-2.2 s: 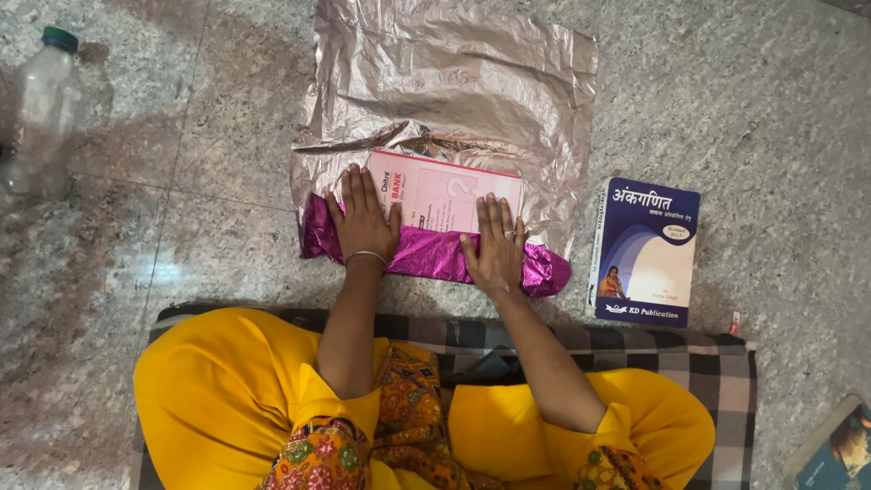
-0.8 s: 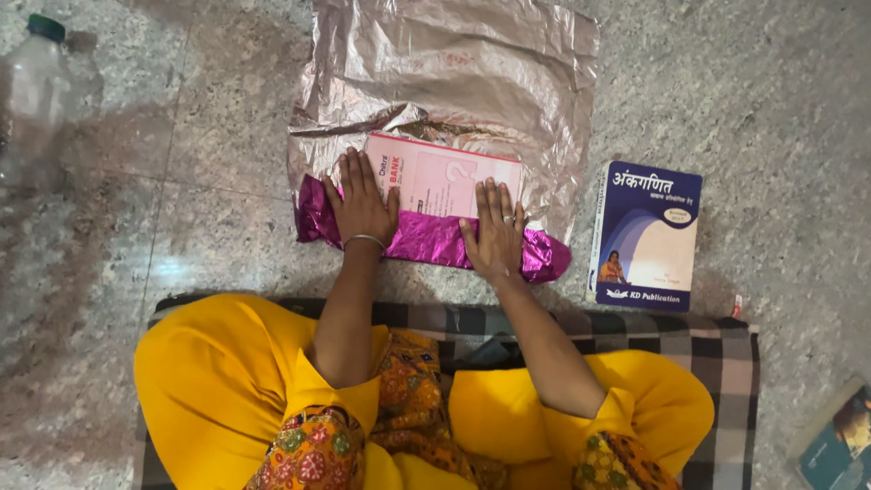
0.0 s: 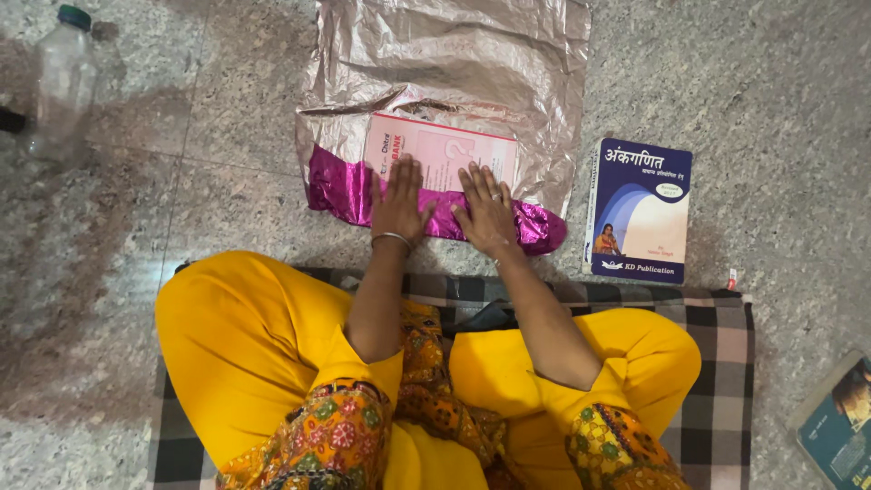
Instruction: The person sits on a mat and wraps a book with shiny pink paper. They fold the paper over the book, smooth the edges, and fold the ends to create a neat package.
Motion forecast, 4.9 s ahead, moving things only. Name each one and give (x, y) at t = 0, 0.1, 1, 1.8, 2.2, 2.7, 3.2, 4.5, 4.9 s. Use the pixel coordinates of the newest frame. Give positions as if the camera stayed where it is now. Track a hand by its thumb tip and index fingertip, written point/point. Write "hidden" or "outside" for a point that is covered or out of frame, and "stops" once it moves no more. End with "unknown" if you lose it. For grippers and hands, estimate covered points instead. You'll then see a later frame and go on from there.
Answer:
shiny pink and silver wrapping paper: (440, 109) (437, 109) (434, 113) (440, 114) (437, 111) (438, 112) (434, 106) (423, 100) (427, 102)
left hand: (436, 199)/(416, 161) (417, 192)/(390, 157) (394, 220)/(392, 179) (303, 172)/(302, 172) (281, 182)/(272, 171) (402, 217)/(411, 204) (390, 215)/(391, 197) (382, 210)/(390, 186) (384, 215)/(383, 191)
right hand: (453, 205)/(463, 170) (455, 206)/(464, 171) (465, 234)/(479, 195) (465, 236)/(485, 196) (464, 238)/(481, 195) (463, 238)/(476, 201) (524, 239)/(553, 234) (462, 229)/(472, 193) (470, 244)/(474, 197)

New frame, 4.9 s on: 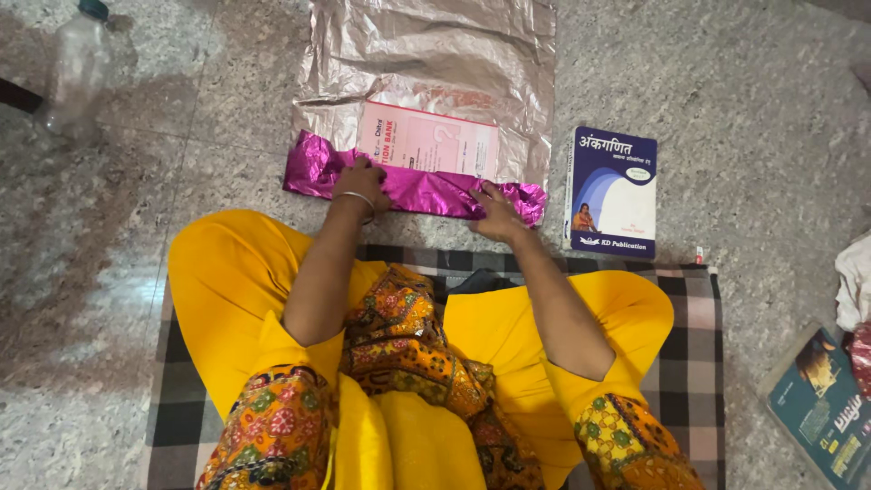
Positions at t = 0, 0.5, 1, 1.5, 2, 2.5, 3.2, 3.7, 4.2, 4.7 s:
left hand: (385, 199)/(384, 177) (401, 197)/(415, 171) (394, 197)/(396, 182) (386, 192)/(386, 178) (390, 202)/(392, 186) (402, 197)/(409, 177) (437, 193)/(447, 183) (480, 228)/(479, 213) (435, 177)/(433, 174) (412, 170)/(407, 171)
right hand: (466, 227)/(469, 184) (450, 218)/(455, 173) (457, 208)/(464, 179) (453, 209)/(466, 174) (441, 211)/(440, 185) (448, 204)/(449, 170) (456, 195)/(455, 172) (444, 211)/(449, 190) (479, 192)/(479, 180) (443, 183)/(440, 169)

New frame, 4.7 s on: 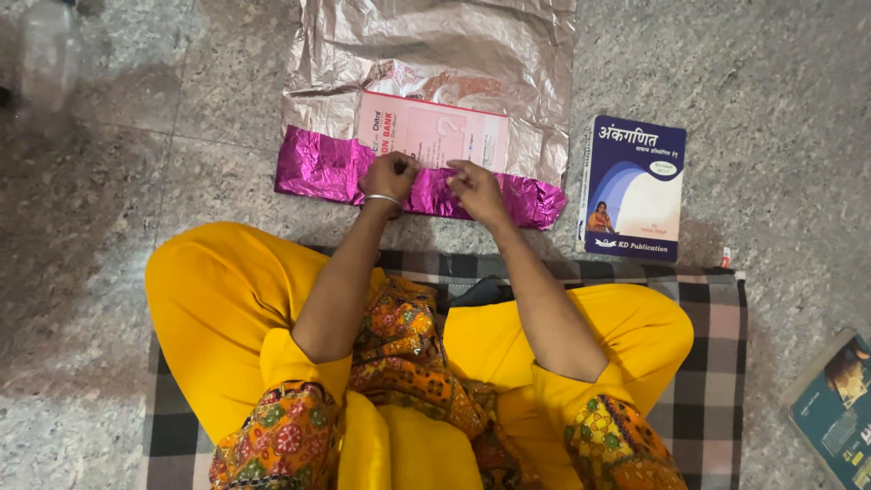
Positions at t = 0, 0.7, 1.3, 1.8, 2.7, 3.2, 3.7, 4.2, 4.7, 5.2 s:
left hand: (417, 166)/(413, 167) (437, 181)/(441, 170) (439, 181)/(439, 173) (443, 180)/(443, 174) (438, 174)/(438, 170) (431, 159)/(437, 177) (430, 167)/(437, 177) (438, 178)/(437, 180) (413, 160)/(406, 162) (443, 173)/(440, 177)
right hand: (450, 181)/(447, 166) (453, 173)/(448, 174) (452, 174)/(447, 176) (453, 174)/(447, 177) (454, 176)/(445, 179) (453, 176)/(448, 177) (450, 180)/(448, 181) (450, 179)/(449, 180) (466, 168)/(464, 171) (457, 176)/(456, 176)

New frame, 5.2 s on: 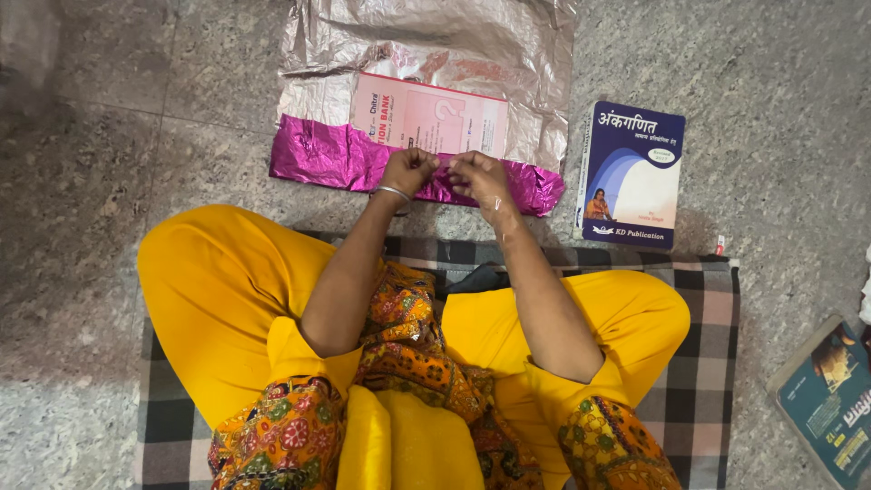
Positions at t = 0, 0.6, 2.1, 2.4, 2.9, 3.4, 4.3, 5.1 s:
left hand: (438, 160)/(435, 164) (432, 158)/(429, 161) (437, 160)/(431, 163) (398, 146)/(391, 150) (403, 149)/(394, 153) (402, 151)/(394, 153) (404, 159)/(404, 154) (390, 161)/(387, 140)
right hand: (453, 163)/(452, 163) (462, 157)/(457, 156) (456, 159)/(452, 160) (461, 167)/(456, 156) (432, 196)/(422, 153) (439, 187)/(412, 149) (439, 190)/(415, 148) (443, 195)/(419, 149)

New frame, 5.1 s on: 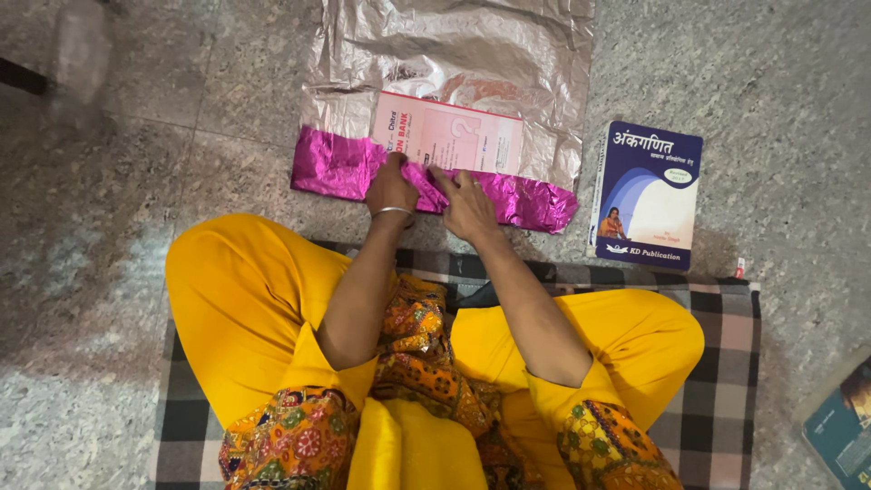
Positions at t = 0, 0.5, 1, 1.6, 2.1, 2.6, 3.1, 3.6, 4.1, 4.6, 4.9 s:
left hand: (404, 176)/(402, 156) (395, 172)/(392, 156) (493, 223)/(504, 207) (508, 230)/(532, 210) (521, 207)/(527, 193) (518, 192)/(524, 180) (458, 167)/(457, 160) (438, 162)/(434, 156) (442, 175)/(441, 166) (427, 162)/(429, 163) (379, 141)/(374, 141)
right hand: (456, 210)/(433, 165) (476, 185)/(470, 164) (503, 155)/(494, 145) (536, 134)/(522, 126) (529, 111)/(512, 107) (532, 92)/(521, 89) (510, 123)/(482, 129) (483, 151)/(475, 152) (465, 158)/(465, 159) (461, 165)/(461, 156) (456, 182)/(454, 173)

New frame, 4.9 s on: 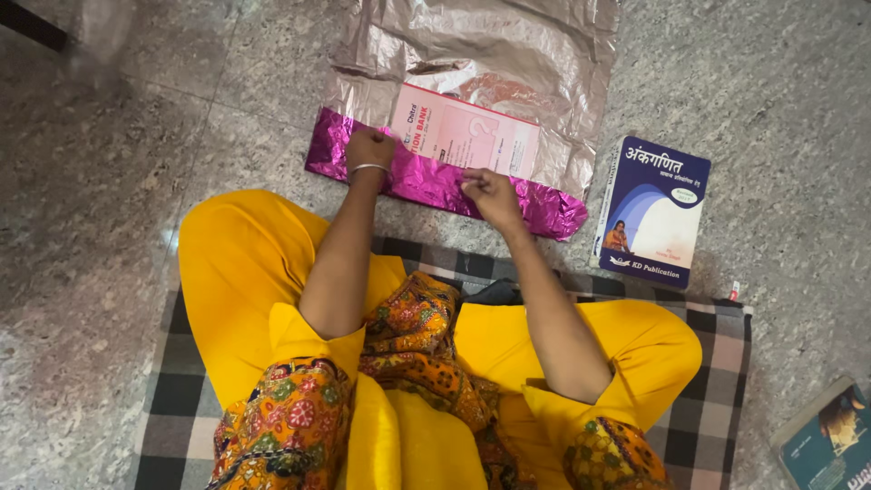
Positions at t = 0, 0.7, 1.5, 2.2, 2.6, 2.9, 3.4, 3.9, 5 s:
pink question bank book: (461, 143) (461, 143) (461, 143) (461, 143) (461, 143) (461, 143) (459, 138) (434, 122) (431, 122)
left hand: (389, 140)/(383, 140) (395, 145)/(383, 147) (403, 139)/(371, 141) (402, 153)/(405, 137) (390, 147)/(390, 135) (446, 191)/(448, 178) (416, 186)/(408, 170) (402, 162)/(389, 138) (461, 210)/(467, 198)
right hand: (464, 186)/(462, 177) (456, 196)/(456, 183) (457, 194)/(456, 181) (455, 196)/(454, 183) (489, 178)/(492, 167) (468, 194)/(468, 176) (516, 192)/(521, 175) (485, 203)/(473, 194) (486, 198)/(478, 186)

